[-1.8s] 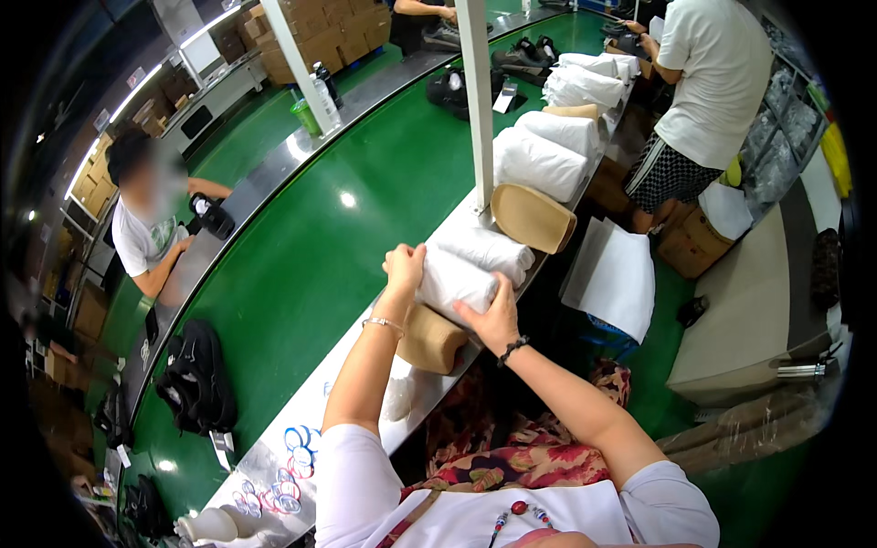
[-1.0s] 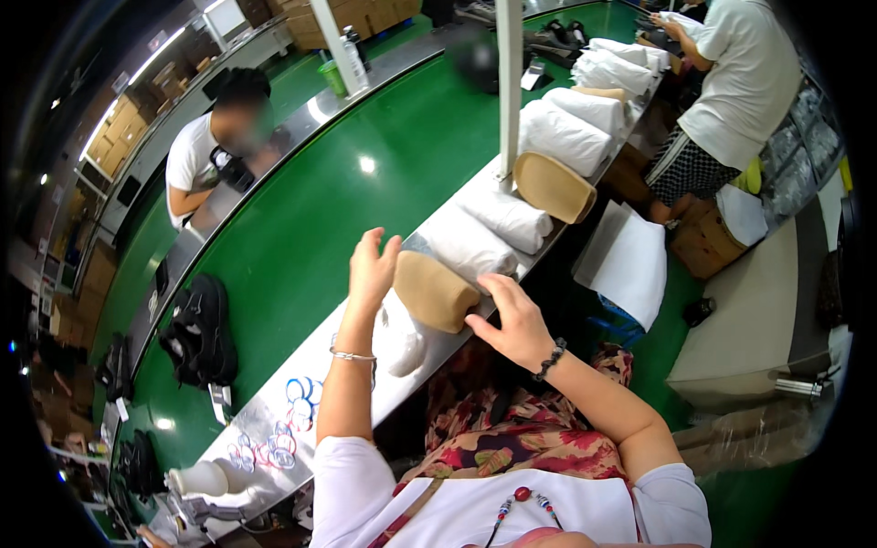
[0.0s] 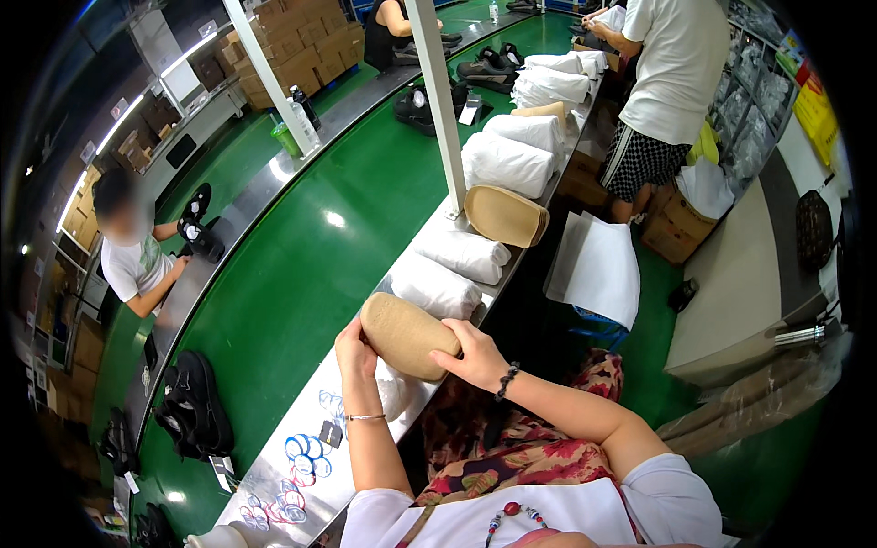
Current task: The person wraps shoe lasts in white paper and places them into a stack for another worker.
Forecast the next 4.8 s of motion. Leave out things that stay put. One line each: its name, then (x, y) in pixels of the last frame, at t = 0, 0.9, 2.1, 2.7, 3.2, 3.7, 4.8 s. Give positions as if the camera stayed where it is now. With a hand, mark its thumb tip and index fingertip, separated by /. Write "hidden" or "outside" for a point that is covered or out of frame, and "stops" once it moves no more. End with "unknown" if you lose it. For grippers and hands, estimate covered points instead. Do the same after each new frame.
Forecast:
stack of tan shoe lasts: (407, 336) (442, 371) (406, 361) (400, 349) (396, 339) stops
tan shoe last: hidden hidden (257, 376) (455, 318) (552, 311) (536, 338) (580, 272)
white wrapping paper sheet: (596, 269) (596, 269) (596, 269) (596, 269) (596, 269) (601, 273) (602, 338)
left hand: (356, 317)/(365, 312) (392, 330)/(401, 332) (206, 413)/(209, 400) (369, 304)/(386, 294) (538, 312)/(533, 304) (525, 336)/(521, 331) (576, 307)/(579, 296)
right hand: (435, 355)/(447, 322) (405, 353)/(409, 301) (360, 346)/(368, 313) (512, 366)/(499, 291) (585, 313)/(584, 293) (572, 288)/(576, 273) (591, 304)/(594, 288)

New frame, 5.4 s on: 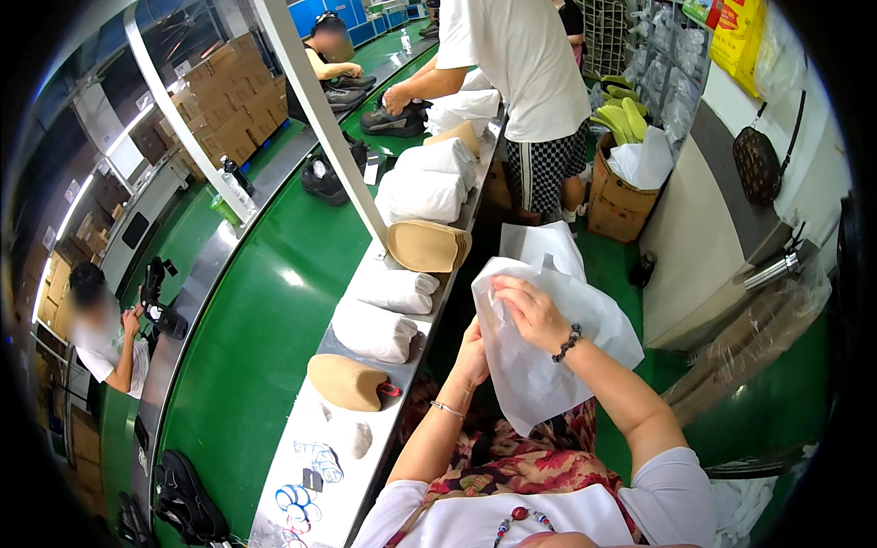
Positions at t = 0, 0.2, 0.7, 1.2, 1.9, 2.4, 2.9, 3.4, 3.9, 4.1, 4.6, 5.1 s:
white wrapping paper sheet: (551, 342) (541, 334) (526, 336) (512, 322) (495, 290) (504, 322) (473, 303) (484, 310) (478, 316) (459, 312) (427, 304) (404, 305)
left hand: (501, 327)/(502, 307) (500, 325)/(501, 308) (485, 319)/(496, 309) (498, 329)/(498, 299) (489, 317)/(464, 291) (507, 328)/(479, 315) (471, 306)/(452, 311) (459, 311)/(473, 295) (461, 337)/(486, 306) (449, 322)/(453, 302) (425, 315)/(441, 296) (397, 317)/(426, 288)
right hand: (510, 307)/(502, 299) (503, 295)/(497, 282) (484, 310)/(497, 257) (496, 303)/(512, 231) (471, 290)/(518, 233) (495, 259)/(493, 265) (494, 314)/(514, 259) (504, 313)/(498, 270) (501, 304)/(482, 277) (536, 294)/(513, 267) (493, 328)/(507, 289) (488, 316)/(484, 311)

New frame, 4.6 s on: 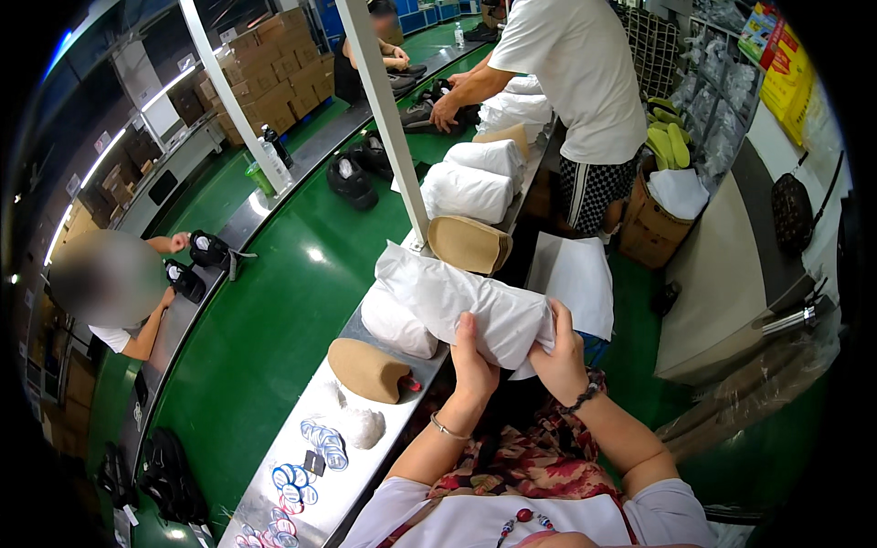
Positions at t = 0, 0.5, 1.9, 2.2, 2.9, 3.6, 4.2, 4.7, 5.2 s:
white wrapping paper sheet: (466, 304) (444, 303) (489, 289) (488, 285) (404, 311) (395, 314) stops
left hand: (465, 315)/(481, 297) (437, 314)/(468, 288) (500, 312)/(501, 286) (454, 317)/(417, 297) (368, 270)/(372, 285) (340, 282)/(341, 295) (372, 320)/(364, 312) (462, 276)/(450, 265) (470, 233)/(474, 243)
right hand: (528, 337)/(548, 300) (526, 325)/(523, 319) (514, 336)/(542, 299) (504, 333)/(547, 295) (412, 332)/(444, 290) (431, 340)/(450, 305) (506, 236)/(511, 223) (496, 251)/(492, 232) (489, 243)/(489, 240)

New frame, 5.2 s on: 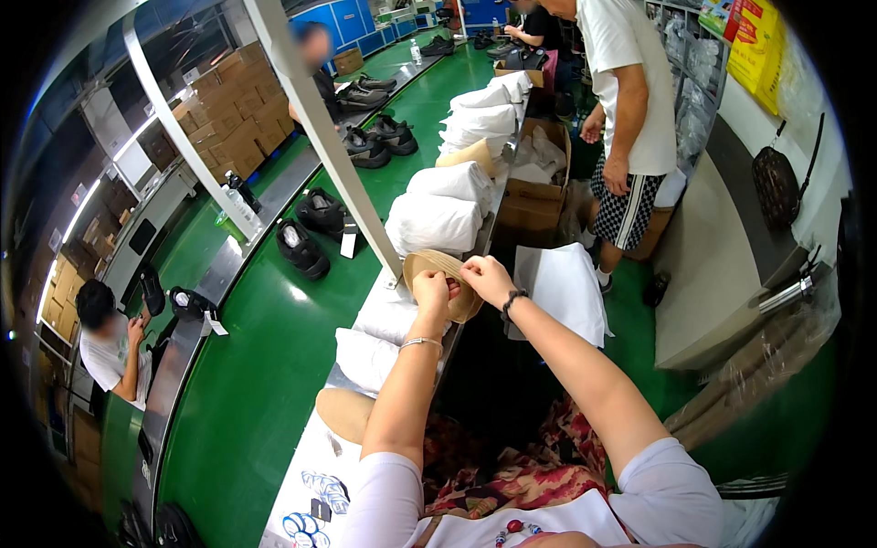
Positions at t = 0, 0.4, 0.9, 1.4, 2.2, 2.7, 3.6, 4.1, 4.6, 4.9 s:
tan shoe last: (438, 278) (426, 276) (426, 276) (407, 271) (506, 359) (503, 372) hidden hidden hidden hidden
white wrapping paper sheet: (562, 289) (562, 289) (562, 289) (562, 289) (562, 289) (561, 298) (534, 372) (537, 399) (549, 355) (529, 367)
left hand: (442, 265)/(447, 274) (439, 263)/(445, 269) (438, 269)/(444, 273) (421, 273)/(424, 280) (482, 354)/(494, 351) (485, 365)/(491, 367) (506, 341)/(526, 335) (511, 371)/(522, 363) (459, 368)/(459, 354) (502, 373)/(489, 344)
right hand: (462, 272)/(462, 269) (445, 268)/(440, 268) (445, 271)/(445, 263) (446, 259)/(445, 259) (548, 336)/(545, 333) (531, 320)/(529, 305) (519, 343)/(521, 309) (509, 368)/(520, 305) (539, 319)/(569, 267) (493, 349)/(541, 294)

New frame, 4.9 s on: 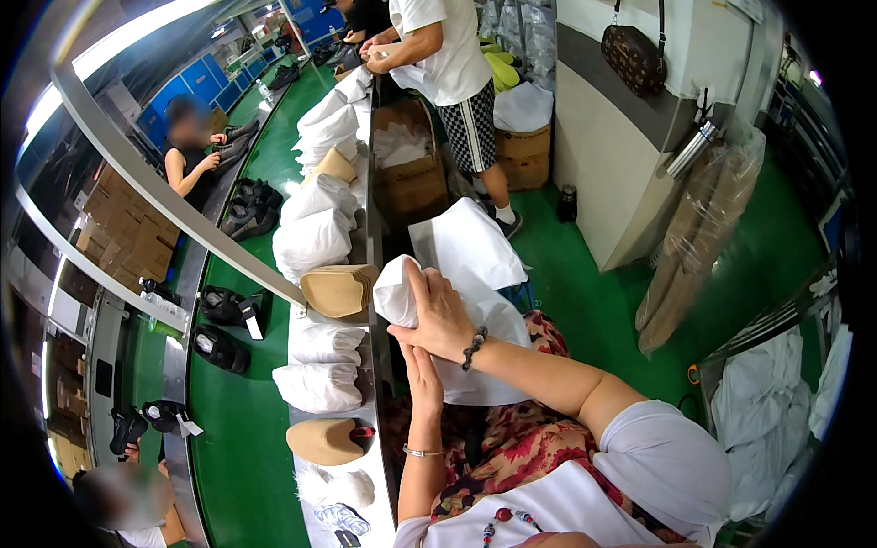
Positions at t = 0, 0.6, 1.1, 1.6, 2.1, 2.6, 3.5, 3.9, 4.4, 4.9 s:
white wrapping paper sheet: (445, 329) (424, 338) (410, 337) (386, 342) (376, 330) (352, 332) (353, 324) (356, 325) (368, 324) (383, 303)
left hand: (417, 345)/(398, 324) (389, 358)/(424, 326) (375, 359)/(413, 322) (378, 350)/(397, 328) (372, 345)/(383, 320) (342, 349)/(368, 313) (337, 339)/(368, 300) (352, 344)/(379, 300) (377, 350)/(392, 302) (390, 321)/(396, 296)
right hand: (398, 327)/(412, 260) (455, 307)/(441, 311) (434, 303)/(417, 304) (456, 376)/(427, 299) (443, 326)/(435, 294) (428, 343)/(428, 313) (422, 313)/(419, 301) (438, 286)/(413, 287) (436, 292)/(412, 293) (420, 337)/(441, 278)

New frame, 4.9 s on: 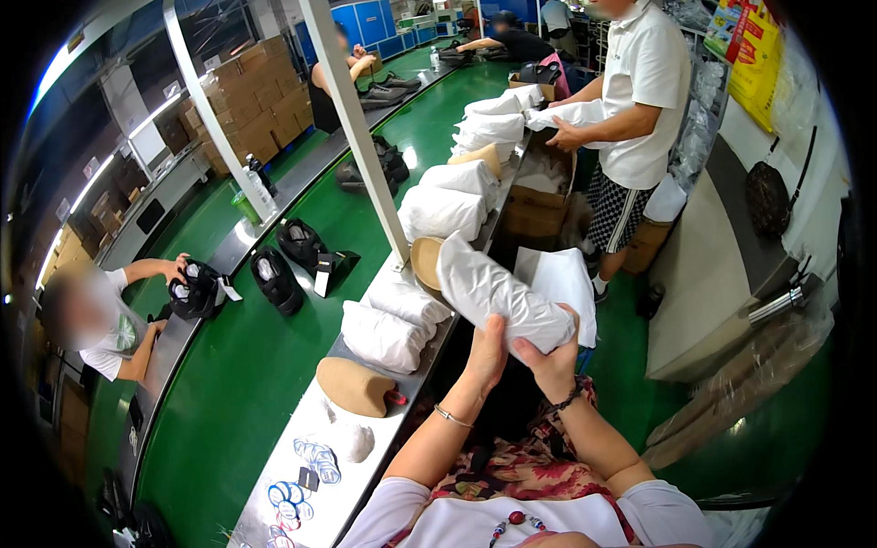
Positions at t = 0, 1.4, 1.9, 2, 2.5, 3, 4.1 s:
stack of tan shoe lasts: (355, 386) (355, 386) (355, 386) (355, 386) (349, 381) (339, 365) (355, 386)
white wrapping paper sheet: (504, 296) (414, 296) (401, 301) stops
left hand: (498, 314)/(505, 297) (398, 276)/(384, 281) (382, 277)/(364, 266) (362, 276)/(344, 263) (331, 350)/(322, 356) (297, 342)/(313, 338) (339, 339)/(357, 343)
right hand: (517, 340)/(557, 302) (419, 314)/(442, 283) (420, 326)/(437, 287) (429, 318)/(444, 280) (373, 398)/(374, 359) (384, 369)/(388, 344) (357, 376)/(343, 326)

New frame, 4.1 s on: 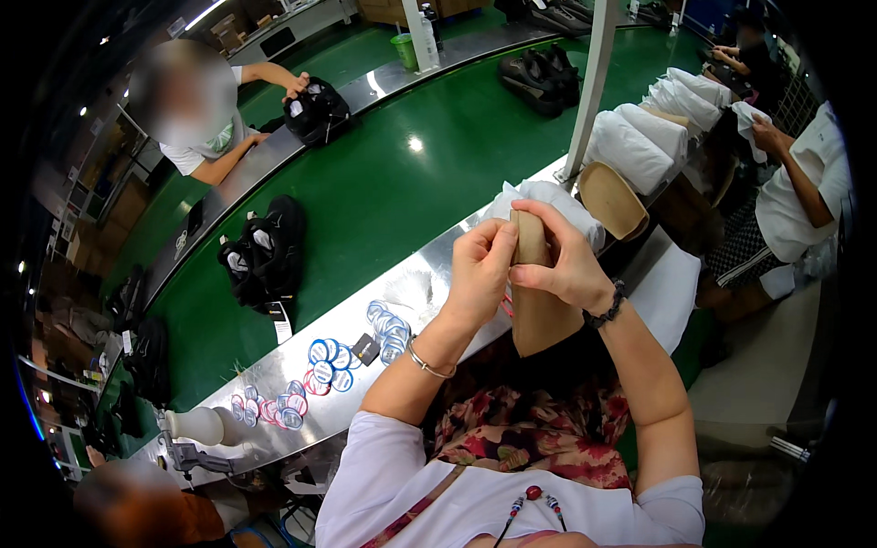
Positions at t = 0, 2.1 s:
stack of tan shoe lasts: (543, 295) (494, 288)
left hand: (512, 224)/(527, 238) (294, 263)/(308, 259)
right hand: (514, 275)/(515, 211) (445, 233)/(460, 237)

